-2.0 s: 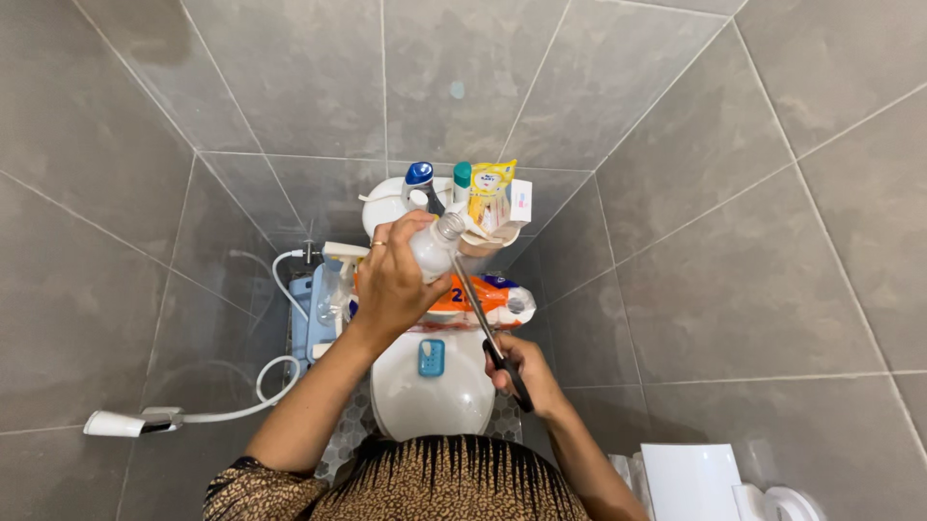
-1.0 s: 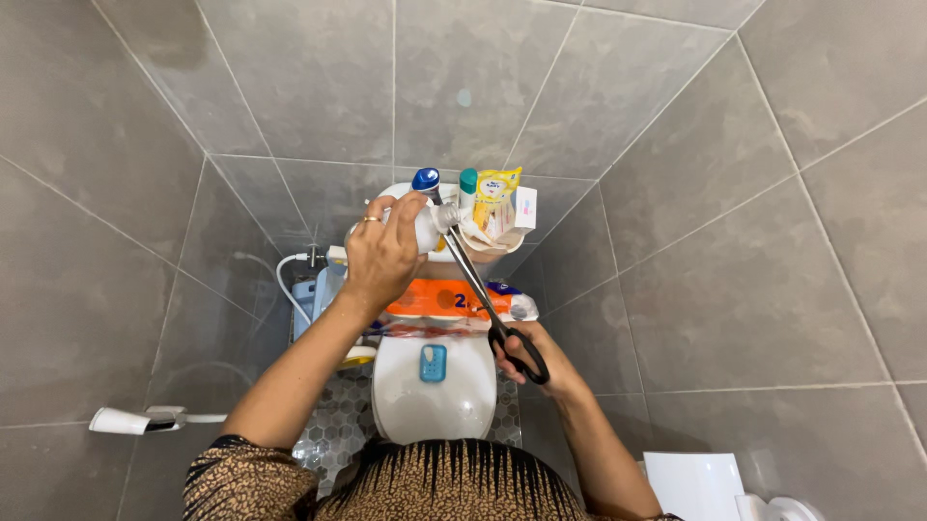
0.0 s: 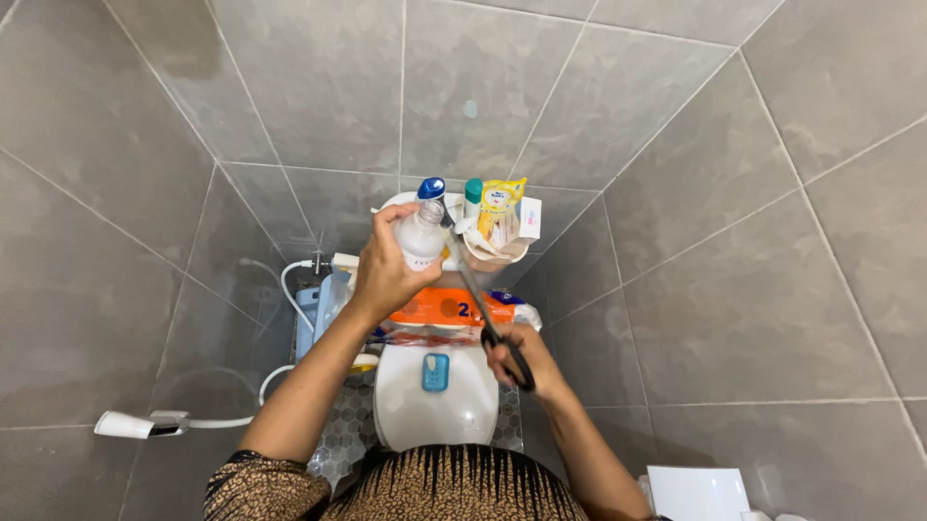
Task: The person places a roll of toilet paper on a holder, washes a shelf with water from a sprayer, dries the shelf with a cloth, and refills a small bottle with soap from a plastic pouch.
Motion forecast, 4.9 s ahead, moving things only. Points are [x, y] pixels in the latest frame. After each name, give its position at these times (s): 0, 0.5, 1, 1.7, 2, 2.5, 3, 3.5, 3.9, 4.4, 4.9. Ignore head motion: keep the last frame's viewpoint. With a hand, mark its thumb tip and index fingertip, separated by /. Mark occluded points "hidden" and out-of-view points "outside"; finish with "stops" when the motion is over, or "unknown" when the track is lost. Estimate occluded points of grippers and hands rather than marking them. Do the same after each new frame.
small clear bottle: [422, 236] [420, 230] [418, 223] [453, 244] [452, 244] [460, 255] [400, 249] [388, 218] [390, 217] [397, 201] [397, 201]
black-handled scissors: [485, 318] [478, 317] [474, 316] [492, 222] [500, 229] [541, 199] [561, 167] [536, 174] [561, 184] [594, 176] [604, 179]
yellow soap refill pouch: [500, 207] [500, 207] [500, 207] [500, 207] [500, 207] [500, 207] [500, 207] [500, 207] [500, 207] [500, 207] [492, 155]
left hand: [440, 257]/[405, 209] [442, 242]/[412, 207] [437, 225]/[412, 211] [471, 257]/[441, 225] [468, 258]/[441, 219] [472, 283]/[454, 224] [418, 267]/[394, 222] [406, 230]/[380, 201] [412, 238]/[377, 198] [492, 156]/[496, 144] [489, 135]/[486, 131]
right hand: [502, 349]/[497, 356] [505, 348]/[493, 368] [505, 346]/[486, 370] [463, 253]/[475, 234] [469, 239]/[474, 235] [492, 218]/[493, 218] [536, 193]/[533, 191] [528, 200]/[538, 199] [550, 201]/[559, 208] [576, 193]/[583, 199] [586, 196]/[591, 200]

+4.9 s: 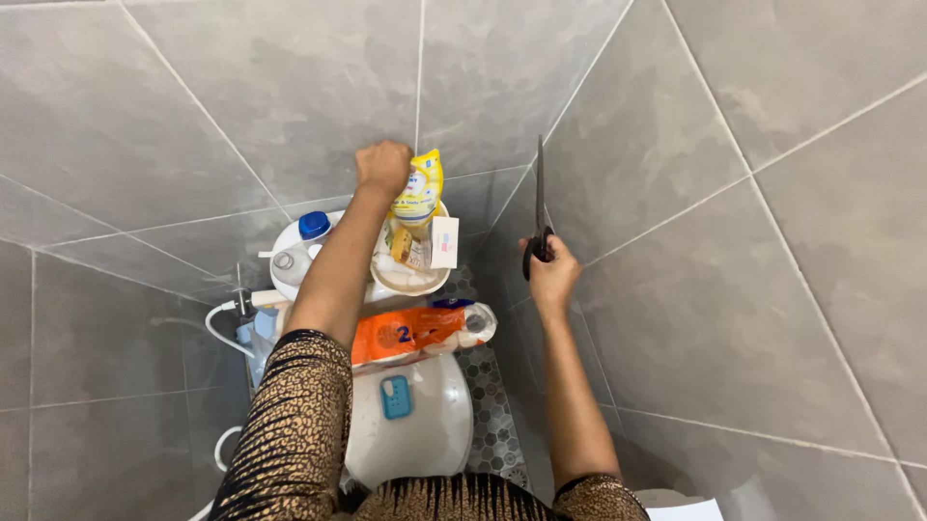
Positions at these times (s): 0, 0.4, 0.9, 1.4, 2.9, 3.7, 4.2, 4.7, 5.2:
black-handled scissors: [540, 217] [524, 224] [376, 361] outside outside [406, 256] [392, 256] [399, 259] [397, 251]
yellow soap refill pouch: [419, 190] [414, 145] [394, 269] [344, 370] [374, 434] [327, 414] [330, 422] stops
left hand: [408, 170]/[404, 166] [406, 130]/[399, 123] [366, 223]/[352, 219] [341, 359]/[334, 333] [379, 432]/[374, 415] [340, 408]/[335, 396] stops
right hand: [523, 240]/[531, 242] [493, 237]/[503, 237] [400, 244]/[427, 245] [374, 336]/[399, 337] [448, 445]/[457, 429] [438, 225]/[434, 220] [428, 226]/[415, 217] [437, 230]/[430, 223] [437, 219]/[435, 213]

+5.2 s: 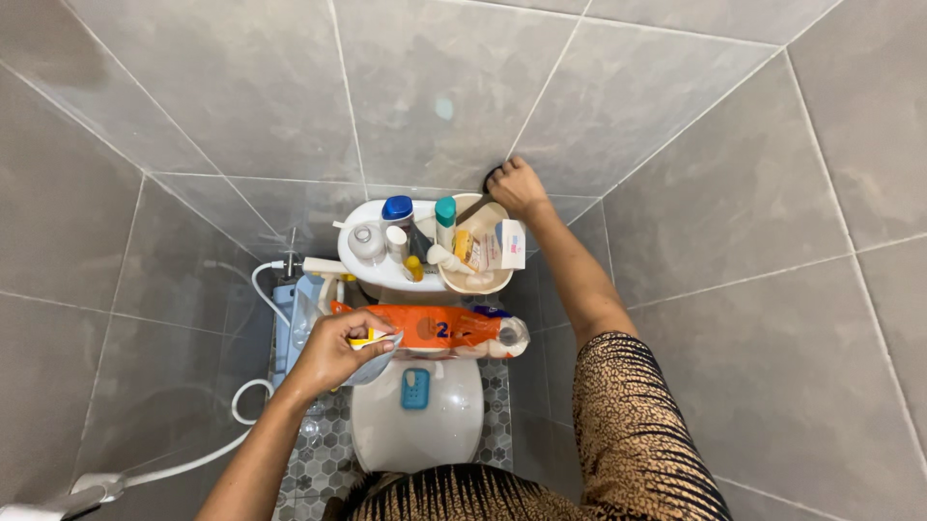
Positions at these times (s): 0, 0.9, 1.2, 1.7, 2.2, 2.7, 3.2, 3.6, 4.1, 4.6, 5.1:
small clear bottle: [366, 240] [366, 240] [366, 240] [366, 240] [366, 240] [372, 241] [375, 241] [347, 225] [336, 281] [336, 308] [337, 312]
black-handled scissors: [479, 204] [485, 216] [501, 210] stops
yellow soap refill pouch: [369, 356] [381, 348] [380, 350] [408, 346] [381, 306] [444, 276] [496, 250] [463, 223] [442, 183] [439, 211] [445, 214]
left hand: [391, 346]/[388, 336] [404, 336]/[406, 314] [409, 339]/[414, 303] [435, 334]/[428, 269] [419, 293]/[428, 215] [447, 267]/[491, 238] [385, 265]/[353, 218] [367, 248]/[339, 211] [363, 319]/[322, 251] [369, 348]/[327, 271] [373, 353]/[328, 276]
right hand: [501, 190]/[500, 184] [514, 204]/[495, 191] [510, 199]/[502, 182] [460, 288]/[456, 279] [495, 184]/[491, 177] [468, 266]/[422, 262] [519, 272]/[501, 254] [492, 247]/[497, 220] [481, 218]/[497, 173] [488, 246]/[507, 190] [498, 248]/[518, 189]

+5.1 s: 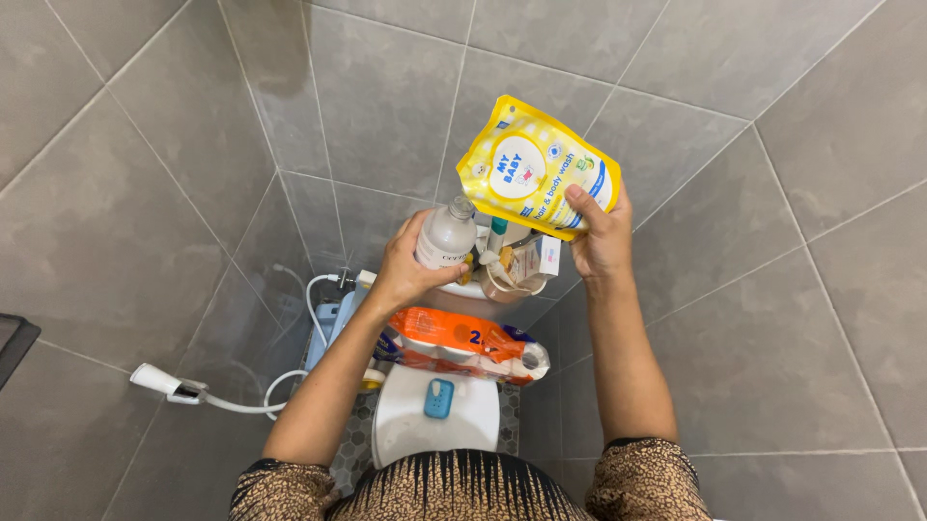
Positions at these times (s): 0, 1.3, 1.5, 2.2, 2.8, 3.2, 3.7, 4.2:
yellow soap refill pouch: [539, 168] [560, 146] stops
right hand: [572, 186]/[583, 159] [596, 163]/[615, 131] [595, 162]/[616, 128] [595, 158]/[618, 123] [597, 154]/[620, 120] [598, 152]/[621, 116] [596, 148]/[619, 113] [594, 147]/[619, 109]

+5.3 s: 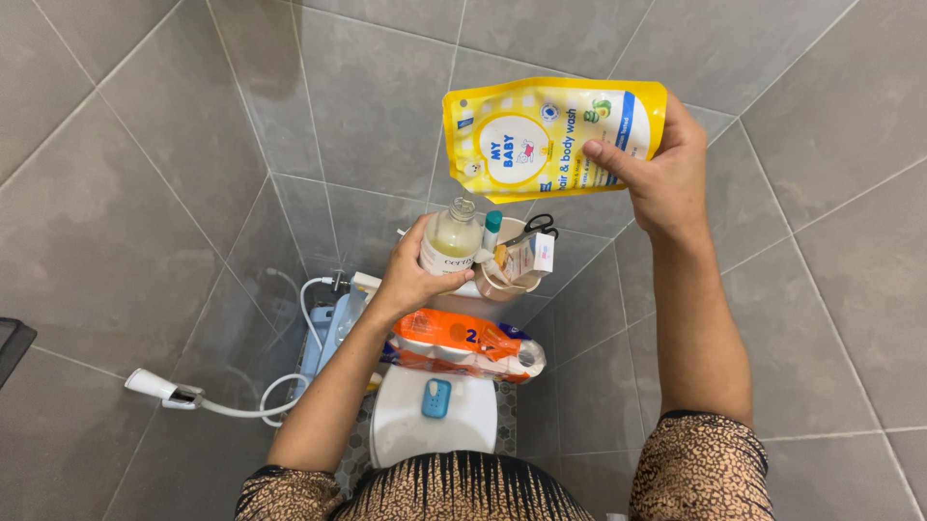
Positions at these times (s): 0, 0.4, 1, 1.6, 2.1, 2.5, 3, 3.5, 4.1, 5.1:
small clear bottle: [450, 240] [451, 241] [451, 242] [449, 241] [447, 242] [442, 242] [432, 243] [381, 249] [257, 294] outside
yellow soap refill pouch: [555, 139] [552, 140] [549, 139] [544, 137] [542, 135] [534, 134] [519, 131] [449, 125] [276, 155] outside
left hand: [472, 275]/[456, 221] [472, 275]/[455, 222] [471, 276]/[455, 223] [470, 276]/[454, 223] [467, 275]/[452, 222] [462, 277]/[446, 224] [453, 279]/[435, 223] [408, 281]/[381, 225] [302, 319]/[255, 268] [84, 401]/outside
right hand: [587, 142]/[611, 104] [584, 141]/[608, 104] [582, 140]/[605, 102] [579, 138]/[600, 101] [577, 135]/[600, 98] [569, 134]/[592, 98] [553, 128]/[575, 91] [483, 120]/[502, 80] [317, 142]/[318, 94] [19, 182]/[12, 130]

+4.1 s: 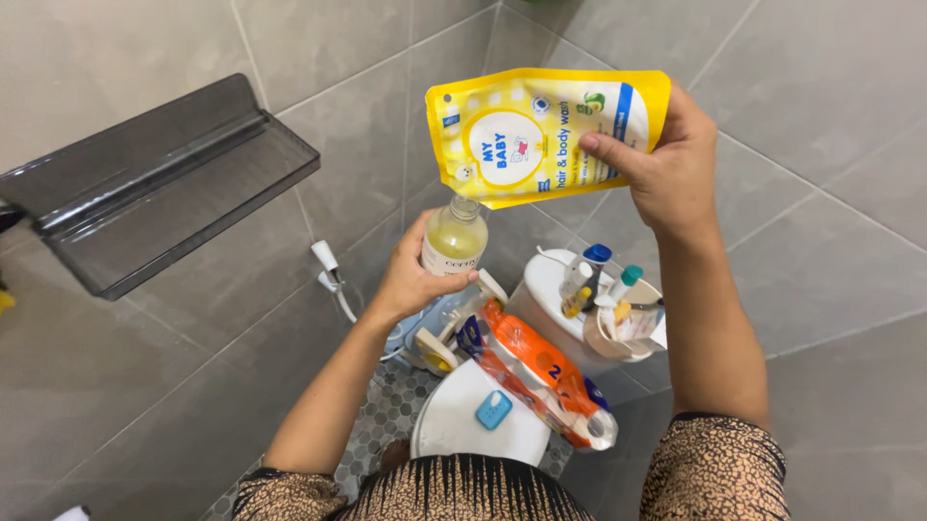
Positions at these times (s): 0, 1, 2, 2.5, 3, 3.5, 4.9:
small clear bottle: [455, 239] [283, 225] [57, 185] [34, 182] outside stops
yellow soap refill pouch: [546, 135] [344, 78] [106, 27] [104, 22] outside outside outside
left hand: [476, 275]/[461, 218] [329, 254]/[289, 196] [132, 208]/[40, 154] [128, 214]/outside outside outside outside
right hand: [585, 137]/[608, 99] [390, 86]/[398, 50] [156, 25]/outside [156, 21]/outside outside outside outside

